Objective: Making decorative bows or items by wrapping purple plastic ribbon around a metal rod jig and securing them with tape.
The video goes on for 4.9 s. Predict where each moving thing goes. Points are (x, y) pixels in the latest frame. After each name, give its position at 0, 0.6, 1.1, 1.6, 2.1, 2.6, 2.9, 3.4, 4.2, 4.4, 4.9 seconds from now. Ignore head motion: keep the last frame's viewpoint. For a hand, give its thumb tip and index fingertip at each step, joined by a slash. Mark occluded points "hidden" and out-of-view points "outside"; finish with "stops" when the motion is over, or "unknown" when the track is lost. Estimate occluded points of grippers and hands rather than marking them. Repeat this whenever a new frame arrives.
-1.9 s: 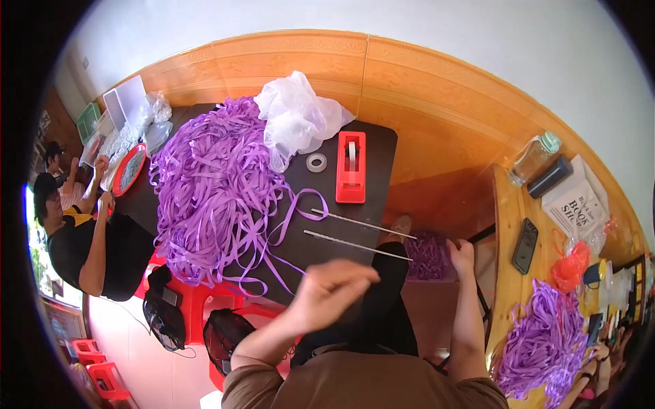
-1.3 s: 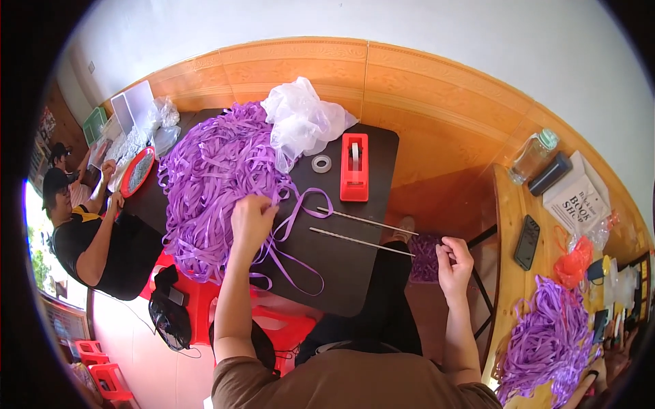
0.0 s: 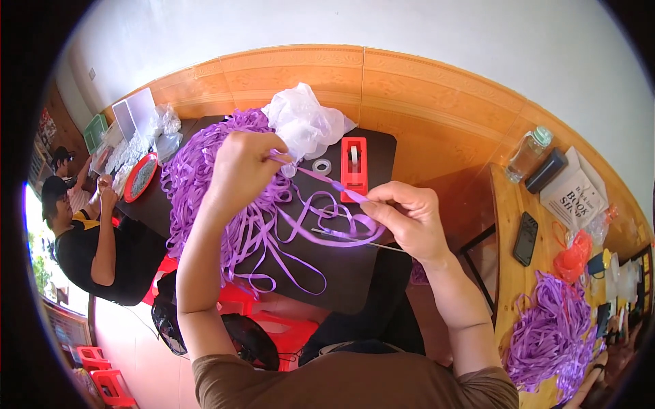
purple ribbon strip: (330, 184) (435, 273) (419, 260) (428, 276) (419, 284) (409, 302) (412, 304) (418, 276) (409, 278) (407, 270) (393, 261)
left hand: (280, 159)/(279, 153) (319, 257)/(334, 232) (283, 215)/(287, 211) (408, 281)/(419, 260) (419, 284)/(424, 290) (412, 288)/(409, 294) (407, 290)/(405, 286) (408, 279)/(405, 277) (412, 288)/(419, 284) (407, 285)/(417, 278) (389, 212)/(399, 197)
right hand: (368, 208)/(366, 208) (518, 270)/(505, 274) (468, 262)/(463, 265) (445, 278)/(443, 280) (433, 280)/(433, 267) (418, 290)/(418, 285) (415, 287)/(418, 286) (424, 282)/(425, 271) (422, 267)/(423, 264) (419, 272)/(419, 271) (392, 327)/(389, 324)

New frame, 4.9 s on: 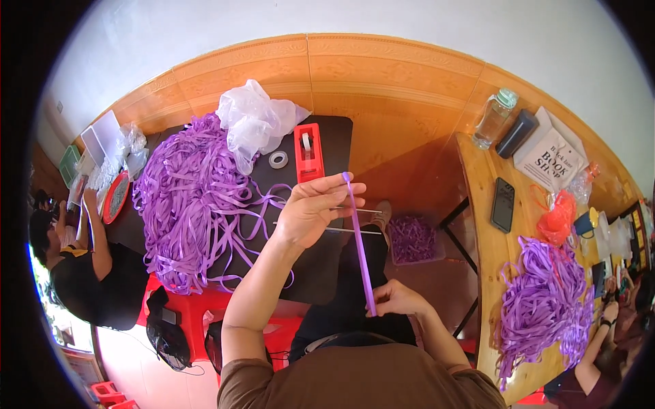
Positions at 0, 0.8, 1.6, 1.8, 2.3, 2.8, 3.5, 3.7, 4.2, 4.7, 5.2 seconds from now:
purple ribbon strip: (359, 243) (373, 260) (388, 275) (390, 266) (373, 221) (360, 223) (363, 252) (360, 262) (358, 268) stops
left hand: (342, 192)/(352, 175) (372, 253)/(379, 245) (387, 288)/(392, 283) (392, 277)/(395, 277) (373, 238)/(374, 232) (361, 236)/(362, 229) (366, 294)/(370, 291) (360, 305)/(363, 304) (355, 318)/(358, 316) (353, 308)/(355, 304) (353, 306)/(355, 307)
right hand: (373, 312)/(369, 309) (397, 266)/(402, 252) (396, 253)/(396, 249) (399, 242)/(396, 238) (380, 200)/(377, 196) (357, 212)/(357, 207) (356, 277)/(358, 276) (357, 294)/(357, 293) (352, 328)/(351, 327) (349, 339)/(351, 339) (356, 328)/(356, 328)

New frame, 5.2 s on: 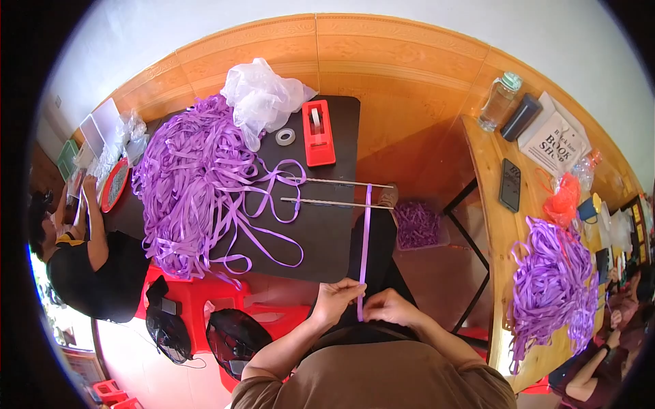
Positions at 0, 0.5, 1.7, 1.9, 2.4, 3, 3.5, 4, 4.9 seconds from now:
purple ribbon strip: (364, 252) (367, 244) (373, 187) (371, 193) (371, 206) (370, 221) (369, 227) (368, 228) (370, 215)
left hand: (363, 288)/(364, 289) (364, 290)/(366, 294) (370, 217)/(369, 208) (370, 210)/(366, 199) (372, 209)/(378, 207) (369, 257)/(377, 256) (363, 269)/(371, 270) (362, 273)/(366, 276) (369, 273)/(373, 262)
right hand: (366, 312)/(366, 311) (368, 267)/(365, 260) (369, 162)/(366, 170) (366, 179)/(364, 187) (371, 211)/(370, 221) (380, 242)/(378, 241) (370, 246)/(370, 249) (377, 247)/(376, 243) (375, 243)/(369, 229)

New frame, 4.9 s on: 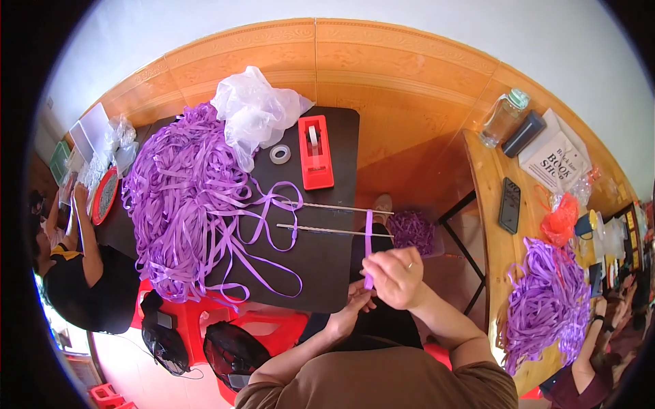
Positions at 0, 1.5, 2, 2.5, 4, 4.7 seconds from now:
purple ribbon strip: (368, 240) (366, 223) (366, 222) (366, 223) hidden (369, 224)
left hand: (367, 295)/(369, 283) (369, 238)/(375, 235) (362, 238)/(369, 234) (341, 232)/(371, 230) (343, 228)/(381, 234) (342, 229)/(379, 238)
right hand: (374, 274)/(369, 262) (377, 240)/(373, 245) (388, 251)/(384, 255) (404, 239)/(399, 245) (325, 188)/(329, 192) (376, 225)/(383, 225)

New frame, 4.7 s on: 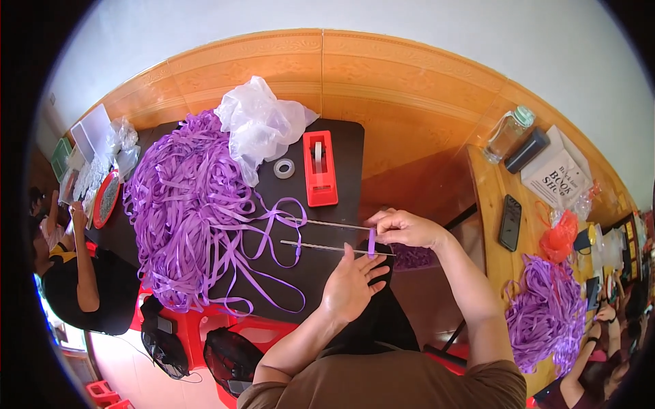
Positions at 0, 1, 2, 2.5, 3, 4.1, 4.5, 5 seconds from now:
right hand: (379, 243)/(385, 243) (368, 246)/(379, 249) (393, 240)/(383, 241) (377, 246)/(367, 240) (366, 245)/(360, 242) (377, 241)/(377, 223) (373, 241)/(373, 223) (372, 241)/(374, 220)

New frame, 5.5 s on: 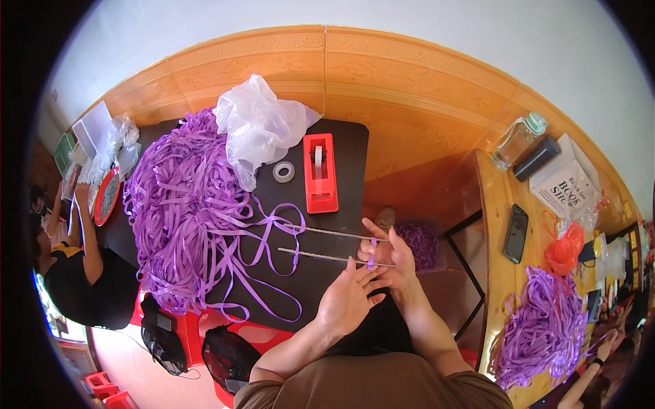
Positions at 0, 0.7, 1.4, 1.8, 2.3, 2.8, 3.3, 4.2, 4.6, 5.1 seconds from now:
purple ribbon strip: (372, 254) (371, 247) (372, 260) (371, 257) (371, 253) (370, 254) (372, 253) (372, 251) (391, 255) hidden
right hand: (390, 232)/(365, 222) (371, 254)/(379, 236) (367, 241)/(361, 230) (376, 245)/(376, 234) (381, 250)/(384, 241) (380, 253)/(380, 244) (382, 246)/(387, 228) (370, 247)/(378, 232) (392, 248)/(399, 236) (444, 235)/(446, 229)

